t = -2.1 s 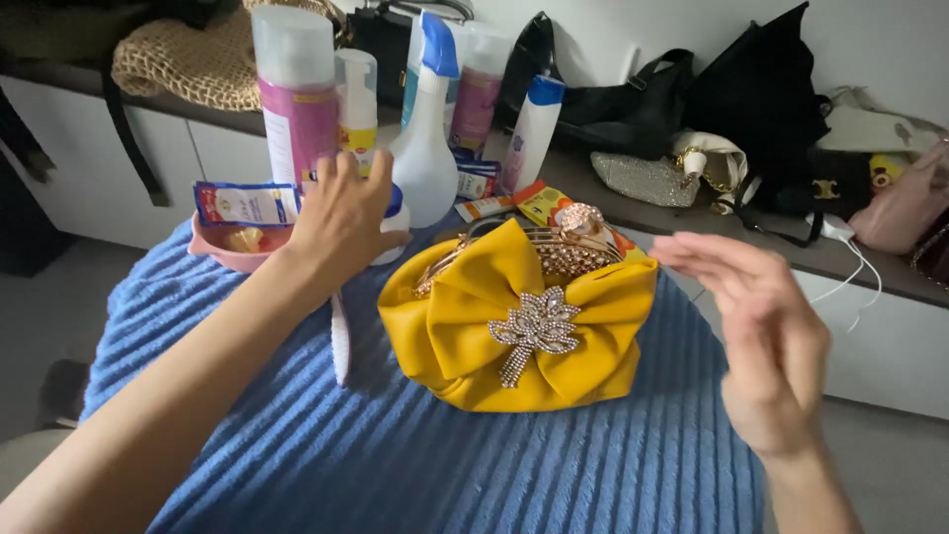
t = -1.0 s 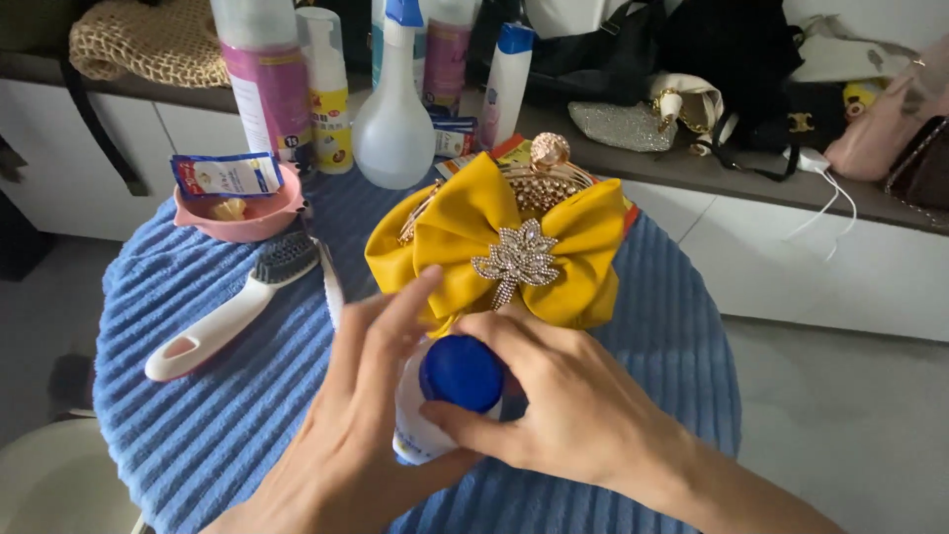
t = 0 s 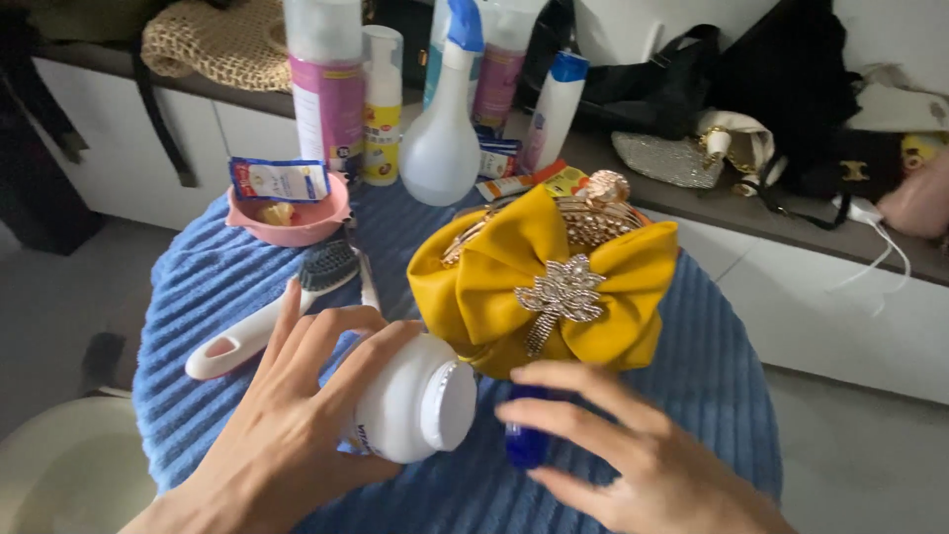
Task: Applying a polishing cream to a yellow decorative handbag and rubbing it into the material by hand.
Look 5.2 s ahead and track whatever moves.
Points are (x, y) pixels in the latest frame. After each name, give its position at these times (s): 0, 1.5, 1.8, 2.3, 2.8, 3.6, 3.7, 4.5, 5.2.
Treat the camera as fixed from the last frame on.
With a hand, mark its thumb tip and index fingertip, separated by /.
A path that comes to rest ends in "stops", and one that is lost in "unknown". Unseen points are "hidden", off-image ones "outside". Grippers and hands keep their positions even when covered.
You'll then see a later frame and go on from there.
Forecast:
white cream jar: (403, 396) (412, 402) (395, 407) (420, 433) (422, 448) (436, 432) (433, 430) (445, 447) (415, 297)
blue jar lid: (528, 427) (506, 429) (505, 434) (495, 435) (482, 455) (496, 435) (496, 432) (504, 439) (466, 285)
left hand: (400, 455)/(413, 324) (416, 441)/(411, 330) (388, 461)/(387, 324) (433, 505)/(434, 349) (432, 513)/(451, 365) (460, 494)/(466, 343) (446, 490)/(466, 349) (472, 458)/(461, 346) (434, 340)/(392, 213)
right hand: (531, 475)/(505, 414) (583, 425)/(535, 368) (510, 498)/(519, 392) (503, 493)/(576, 381) outside (505, 474)/(517, 461) outside/(514, 495) (497, 510)/(544, 394) (589, 433)/(716, 272)

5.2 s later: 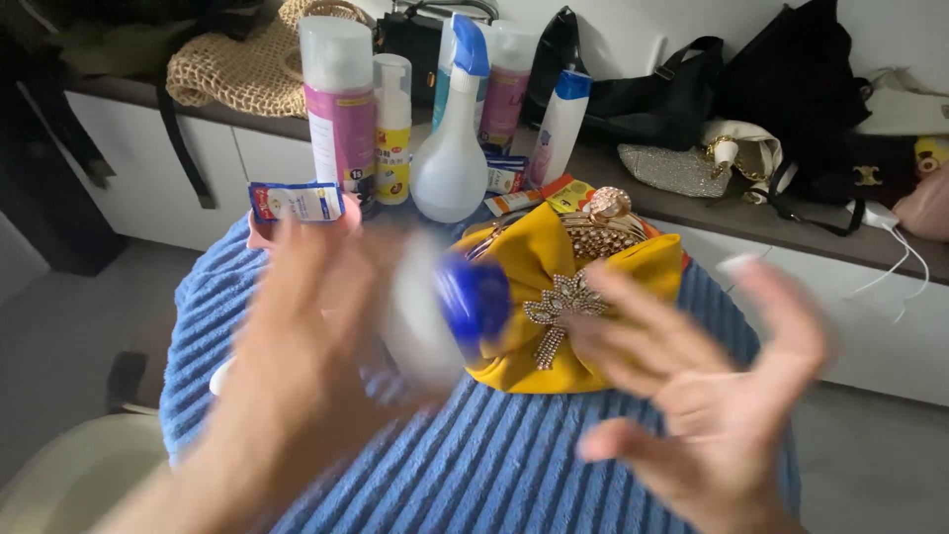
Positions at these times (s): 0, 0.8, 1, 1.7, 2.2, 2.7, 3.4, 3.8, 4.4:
white cream jar: (426, 314) (443, 224) (409, 200) (409, 200) (409, 200) (409, 200) (409, 200) (409, 200) hidden
blue jar lid: (474, 301) (446, 199) (434, 191) stops
yellow bow handbag: (558, 300) (558, 300) (558, 300) (544, 268) (538, 274) (551, 279) (546, 281) stops
left hand: (445, 355)/(403, 234) (458, 246)/(427, 189) (452, 202)/(442, 143) (499, 223)/(513, 191) (492, 252)/(522, 198) (511, 247)/(528, 211) (491, 257)/(527, 211) (472, 230)/(526, 215) (434, 156)/(530, 210)
right hand: (596, 446)/(717, 286) (778, 345)/(792, 270) (760, 352)/(780, 289) (601, 233)/(579, 198) (550, 247)/(542, 198) (656, 217)/(662, 174) (570, 256)/(560, 213) (551, 286)/(548, 215) (523, 316)/(512, 251)

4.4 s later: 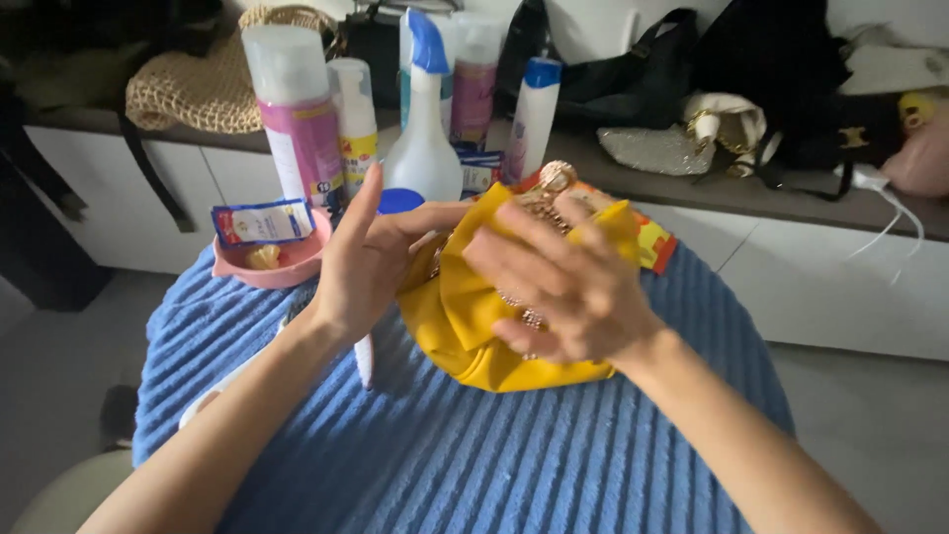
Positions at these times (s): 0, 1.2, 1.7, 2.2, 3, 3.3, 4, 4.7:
left hand: (378, 171)/(491, 215) (391, 180)/(488, 213) (385, 178)/(483, 211) (379, 174)/(485, 209) (397, 177)/(490, 213) stops
right hand: (493, 328)/(474, 262) (472, 326)/(451, 261) (552, 306)/(516, 244) (512, 305)/(484, 244) (464, 367)/(424, 312) (499, 332)/(459, 274) (496, 308)/(467, 234) (508, 361)/(461, 299)

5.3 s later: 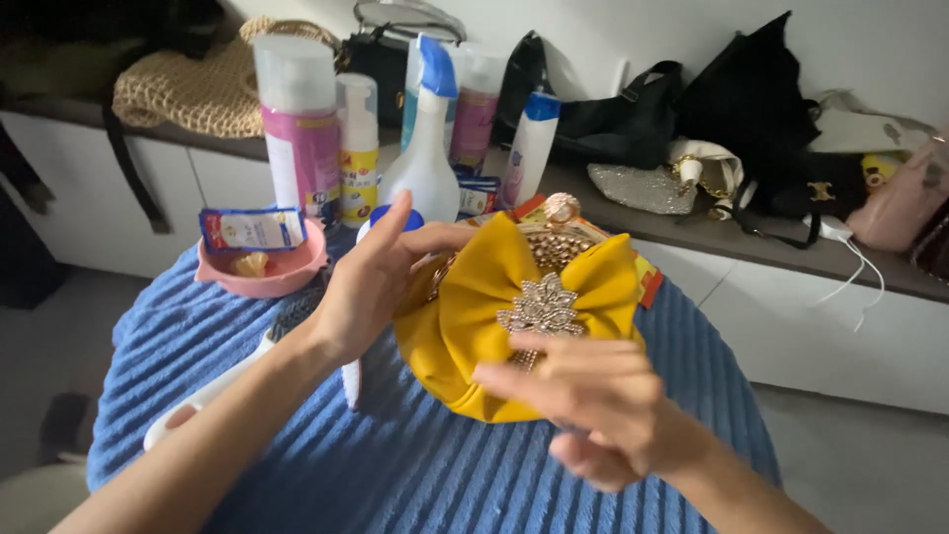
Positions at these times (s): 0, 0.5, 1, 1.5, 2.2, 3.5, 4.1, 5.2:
left hand: (408, 196)/(496, 246) (417, 202)/(490, 243) (406, 195)/(495, 236) (401, 193)/(498, 239) (478, 264)/(489, 245) (476, 269)/(493, 245) (480, 275)/(497, 255) (473, 279)/(494, 253)
right hand: (569, 440)/(491, 380) (444, 519)/(403, 399) (445, 421)/(438, 310) (399, 404)/(404, 287) (651, 346)/(643, 276) (645, 347)/(626, 276) (648, 328)/(618, 257) (653, 314)/(628, 280)

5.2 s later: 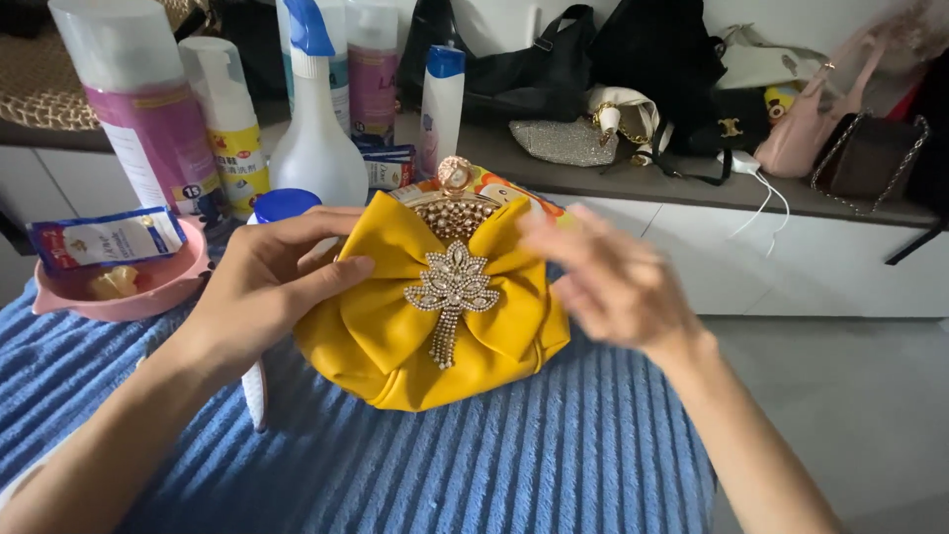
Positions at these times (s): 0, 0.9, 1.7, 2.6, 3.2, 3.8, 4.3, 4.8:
right hand: (562, 275)/(535, 242) (534, 286)/(500, 248) (493, 358)/(456, 255) (596, 320)/(587, 235) (567, 339)/(534, 273) (569, 347)/(540, 264) (595, 305)/(549, 212) (585, 321)/(562, 251)

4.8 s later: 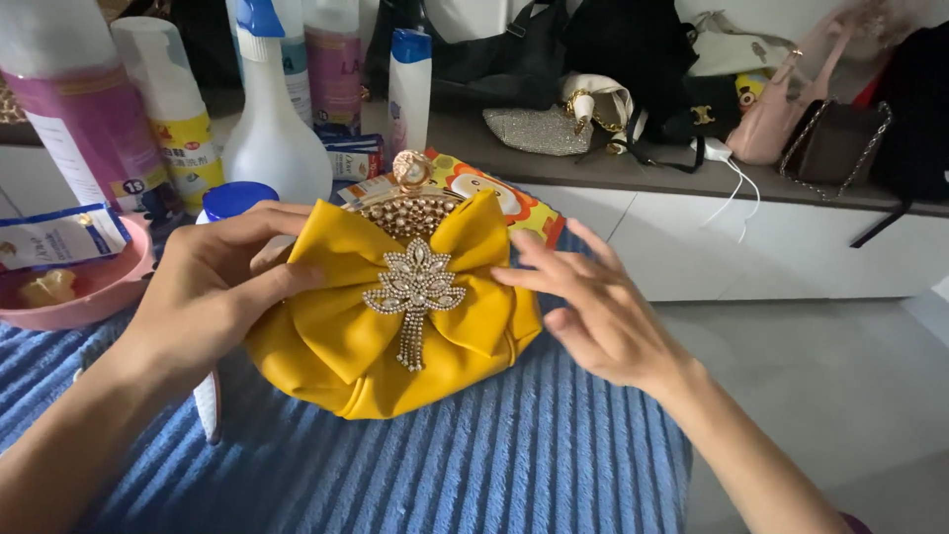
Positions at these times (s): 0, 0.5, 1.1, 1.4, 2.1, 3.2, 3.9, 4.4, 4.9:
right hand: (552, 317)/(527, 244) (541, 424)/(504, 333) (530, 396)/(495, 326) (465, 422)/(439, 312) (482, 375)/(457, 310) (492, 392)/(454, 291) (499, 382)/(470, 291) (531, 413)/(464, 336) (476, 469)/(435, 370)

